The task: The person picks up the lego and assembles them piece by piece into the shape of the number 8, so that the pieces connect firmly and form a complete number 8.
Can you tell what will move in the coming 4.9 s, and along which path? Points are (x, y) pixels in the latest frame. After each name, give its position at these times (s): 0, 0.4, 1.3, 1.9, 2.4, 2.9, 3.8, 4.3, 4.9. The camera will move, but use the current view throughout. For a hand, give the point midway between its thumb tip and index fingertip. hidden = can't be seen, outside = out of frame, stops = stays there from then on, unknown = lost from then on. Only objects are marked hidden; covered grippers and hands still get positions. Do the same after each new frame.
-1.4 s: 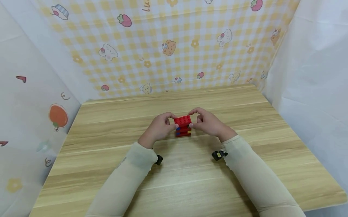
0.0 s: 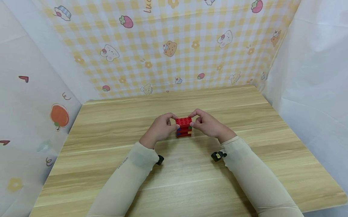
red lego brick: (184, 122) (184, 122) (184, 122) (183, 120) (183, 117) stops
left hand: (177, 123) (177, 123) (178, 123) (177, 122) (176, 117) (176, 114) (176, 112) (176, 119) (175, 123)

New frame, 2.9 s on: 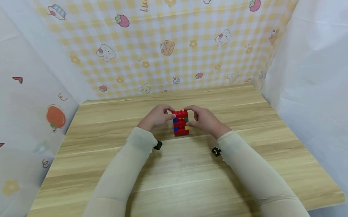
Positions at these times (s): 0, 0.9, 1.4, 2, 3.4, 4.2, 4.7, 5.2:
red lego brick: (181, 114) (180, 112) (181, 112) (180, 114) (177, 119) stops
left hand: (174, 115) (174, 113) (174, 119) (173, 124) (170, 127) stops
right hand: (183, 116) (184, 120) (184, 120) (183, 121) (180, 125) stops

